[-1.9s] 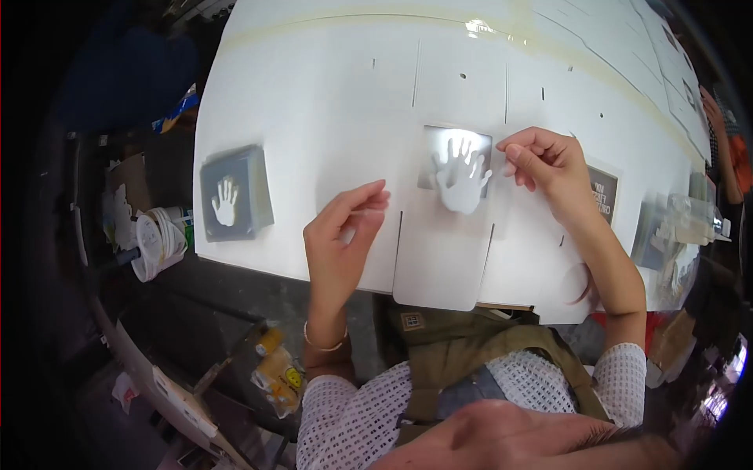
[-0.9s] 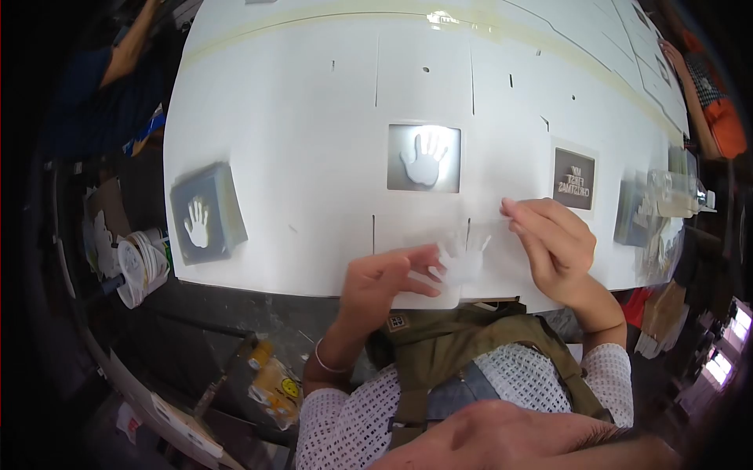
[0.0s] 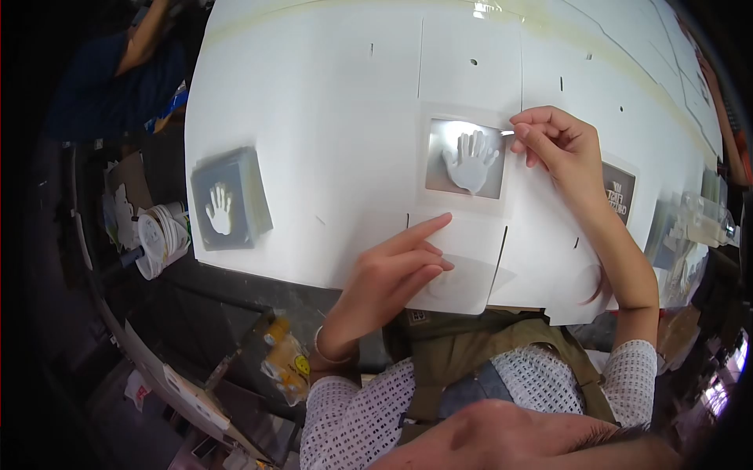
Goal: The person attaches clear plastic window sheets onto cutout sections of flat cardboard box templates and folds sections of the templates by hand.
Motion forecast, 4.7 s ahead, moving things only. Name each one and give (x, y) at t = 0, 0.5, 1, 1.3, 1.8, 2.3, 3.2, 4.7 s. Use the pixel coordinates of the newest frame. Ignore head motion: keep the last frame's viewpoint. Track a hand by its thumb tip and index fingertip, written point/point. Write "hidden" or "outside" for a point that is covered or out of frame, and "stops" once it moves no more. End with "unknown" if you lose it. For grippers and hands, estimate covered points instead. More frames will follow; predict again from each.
clear plastic sheet with white handprint: (454, 281) (454, 281) (454, 281) (454, 281) (578, 237) (631, 200) (700, 368) (607, 333)
white cardboard box template: hidden hidden hidden hidden outside outside (553, 178) (521, 206)
left hand: (440, 269)/(445, 266) (436, 258)/(441, 253) (434, 253)/(441, 248) (434, 261)/(442, 254) (521, 289)/(529, 211) outside (308, 145)/(315, 102) (319, 160)/(306, 138)
right hand: (522, 127)/(514, 122) (519, 128)/(510, 123) (516, 135)/(511, 123) (541, 158)/(538, 135) (627, 226)/(619, 217) (666, 200)/(659, 190) (700, 358)/(704, 348) (632, 320)/(626, 316)

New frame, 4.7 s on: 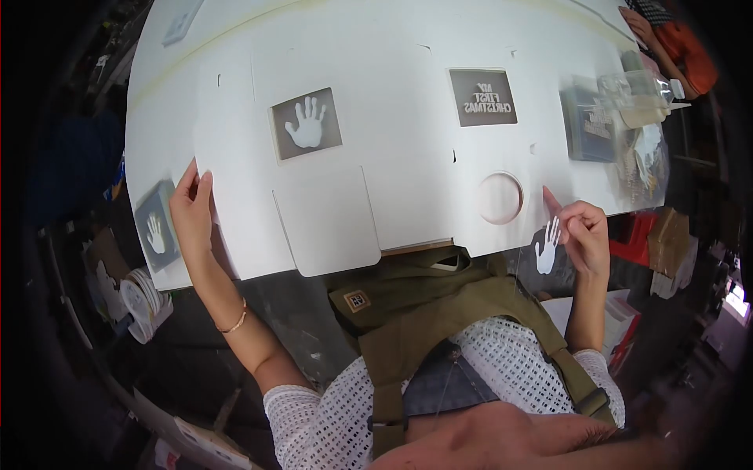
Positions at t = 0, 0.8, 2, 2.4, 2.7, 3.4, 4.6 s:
clear plastic sheet with white handprint: (547, 246) (436, 102) (307, 124) stops
left hand: (208, 171)/(201, 159) (213, 170)/(203, 156) (275, 189)/(270, 174) (274, 188)/(272, 173) unknown
right hand: (570, 219)/(562, 218) (476, 66)/(464, 61) (336, 91)/(329, 85) (341, 95)/(333, 91) (343, 96)/(336, 93) (485, 59)/(480, 50) (622, 124)/(621, 116)

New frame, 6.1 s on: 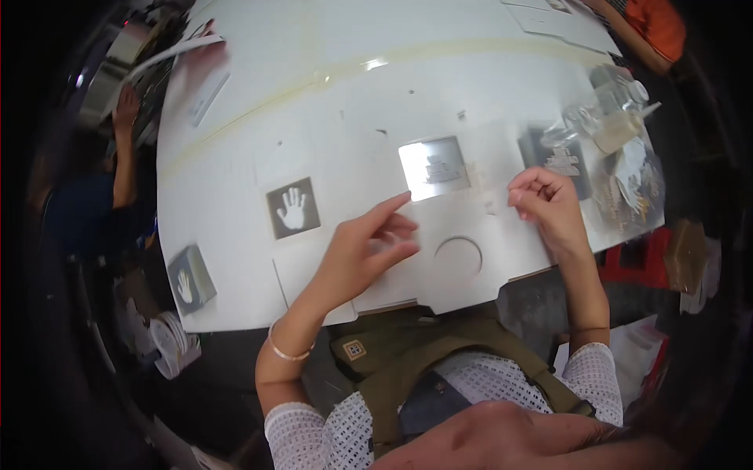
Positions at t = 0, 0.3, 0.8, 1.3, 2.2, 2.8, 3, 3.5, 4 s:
clear plastic sheet with My First Christmas text: (476, 188) (443, 182) (444, 167) (438, 169) stops
left hand: (402, 237)/(410, 204) (407, 216)/(421, 203) (383, 206)/(384, 185) (401, 235)/(406, 211) (404, 231)/(410, 211) (225, 174)/(230, 159) (188, 147)/(196, 141) (182, 157)/(189, 150) (113, 289)/(94, 308)
right hand: (520, 192)/(517, 188) (483, 176)/(477, 168) (473, 150)/(470, 149) (470, 156)/(467, 154) (478, 152)/(467, 137) (485, 149)/(471, 142) (484, 147)/(471, 140) (485, 140)/(473, 135) (491, 141)/(479, 133)

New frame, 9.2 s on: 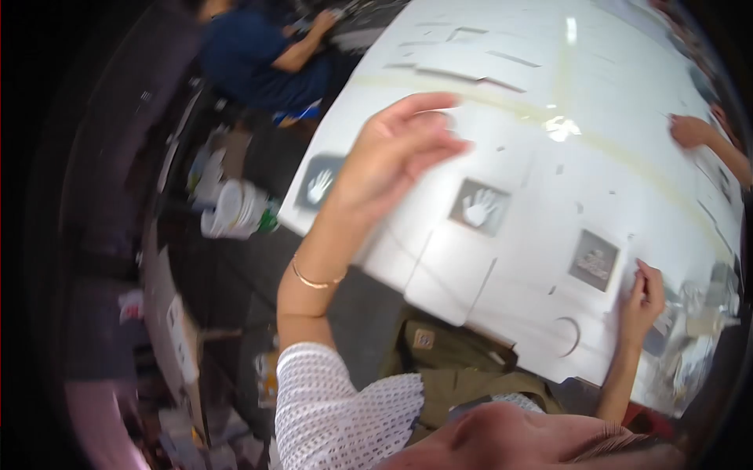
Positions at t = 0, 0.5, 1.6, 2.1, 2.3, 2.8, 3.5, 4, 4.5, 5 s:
white cardboard box template: (461, 56) (474, 51) (572, 239) (517, 226) (509, 243) (508, 242) (517, 239) stops
clear plastic sheet with My First Christmas text: hidden hidden hidden hidden hidden (660, 316) (660, 316) (661, 321) (631, 246) (609, 258)
left hand: (435, 122)/(447, 94) (450, 64)/(455, 67) (407, 112)/(430, 104) (386, 146)/(392, 143) (390, 170)/(393, 166) (392, 183)/(392, 173) (394, 185)/(395, 174) (384, 172)/(390, 164) (382, 171)/(385, 167) (380, 169)/(384, 166)
right hand: (646, 274)/(643, 263) (646, 270)/(643, 260) (680, 353)/(675, 323) (608, 341)/(632, 309) (591, 343)/(615, 313) (590, 342)/(617, 314) (679, 327)/(684, 323) (684, 333)/(683, 333) (651, 283)/(654, 277) (621, 276)/(621, 272)

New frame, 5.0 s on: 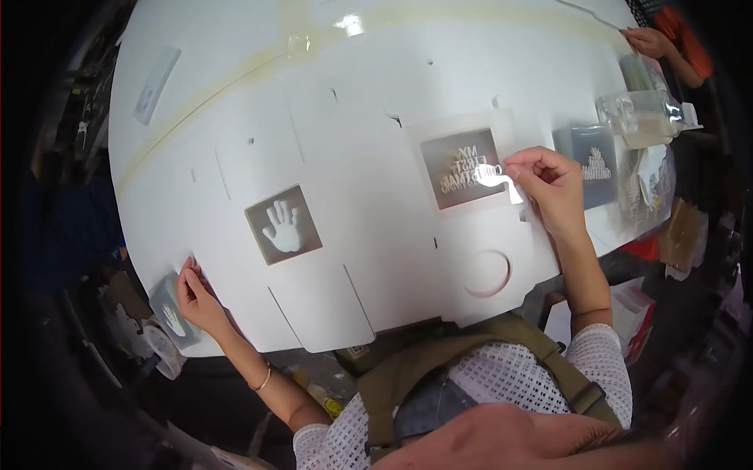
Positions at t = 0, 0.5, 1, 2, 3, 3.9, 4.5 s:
clear plastic sheet with My First Christmas text: (479, 164) (465, 168) stops
clear plastic sheet with white handprint: (173, 320) (173, 320) (173, 317) (174, 312) (171, 381) (294, 221) (298, 216)
left hand: (188, 270)/(189, 258) (187, 274)/(187, 263) (201, 276)/(199, 260) (164, 311)/(162, 307) (149, 360)/(147, 359) (243, 296)/(235, 288) (272, 300)/(259, 287)
right hand: (511, 167)/(508, 160) (507, 172)/(503, 166) (508, 174)/(508, 168) (545, 147)/(538, 135) (528, 180)/(518, 171) (283, 185)/(282, 183) (287, 181)/(284, 180)

